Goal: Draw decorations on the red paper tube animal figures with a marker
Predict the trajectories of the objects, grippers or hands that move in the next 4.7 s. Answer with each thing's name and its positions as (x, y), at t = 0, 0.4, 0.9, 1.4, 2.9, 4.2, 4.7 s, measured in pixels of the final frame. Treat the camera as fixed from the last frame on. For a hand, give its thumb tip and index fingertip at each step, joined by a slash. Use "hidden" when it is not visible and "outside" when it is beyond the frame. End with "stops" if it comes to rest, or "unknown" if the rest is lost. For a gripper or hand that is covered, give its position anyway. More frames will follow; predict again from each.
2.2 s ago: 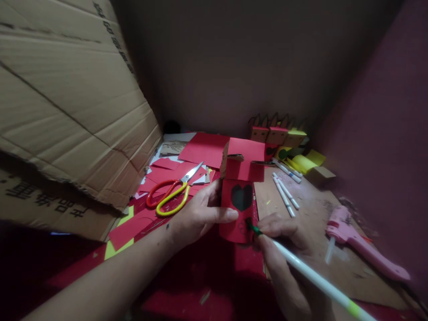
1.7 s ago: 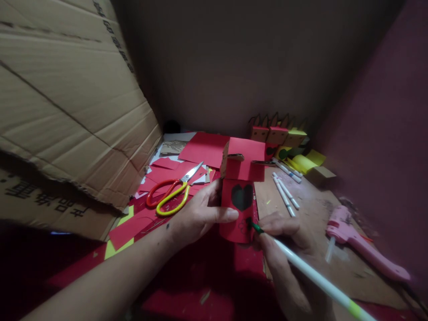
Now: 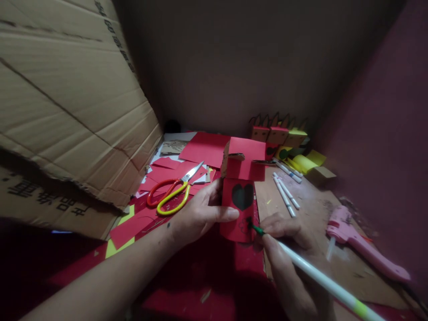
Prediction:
white marker with green tip: (316, 275) (315, 275) (315, 276) (315, 275) (311, 274) (308, 273) (305, 273)
right hand: (265, 233)/(267, 243) (262, 233)/(265, 243) (261, 233)/(264, 243) (263, 234)/(267, 243) (262, 235)/(262, 239) (258, 233)/(259, 236) (256, 235)/(258, 238)

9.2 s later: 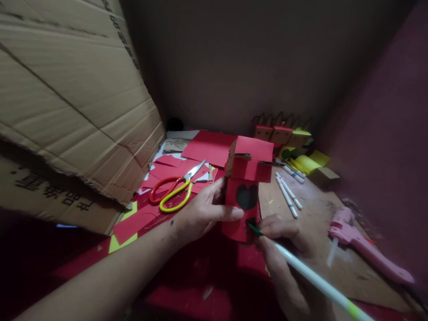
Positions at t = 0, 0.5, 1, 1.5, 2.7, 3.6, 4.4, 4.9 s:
right hand: (260, 235)/(262, 240) (261, 235)/(265, 236) (262, 237)/(266, 243) (262, 235)/(265, 240) (262, 236)/(268, 238) (258, 236)/(264, 236) (258, 239)/(260, 246) (259, 238)/(262, 248)

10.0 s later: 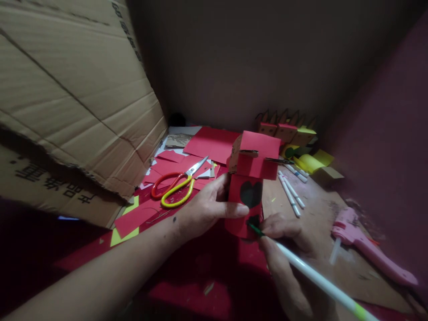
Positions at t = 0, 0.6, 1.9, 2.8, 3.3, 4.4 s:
white marker with green tip: (314, 274) (320, 275) (324, 276) (317, 276) (316, 277) (321, 280)

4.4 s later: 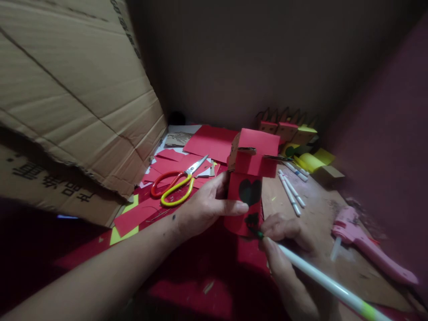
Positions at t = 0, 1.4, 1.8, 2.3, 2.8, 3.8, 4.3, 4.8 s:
white marker with green tip: (322, 279) (331, 276) (332, 276) (341, 272) (344, 275) stops
right hand: (264, 236)/(268, 247) (270, 231)/(275, 245) (270, 229)/(274, 242) (277, 227)/(277, 235) (274, 229)/(278, 238) (274, 226)/(276, 239) (275, 222)/(276, 235) (277, 225)/(278, 234)

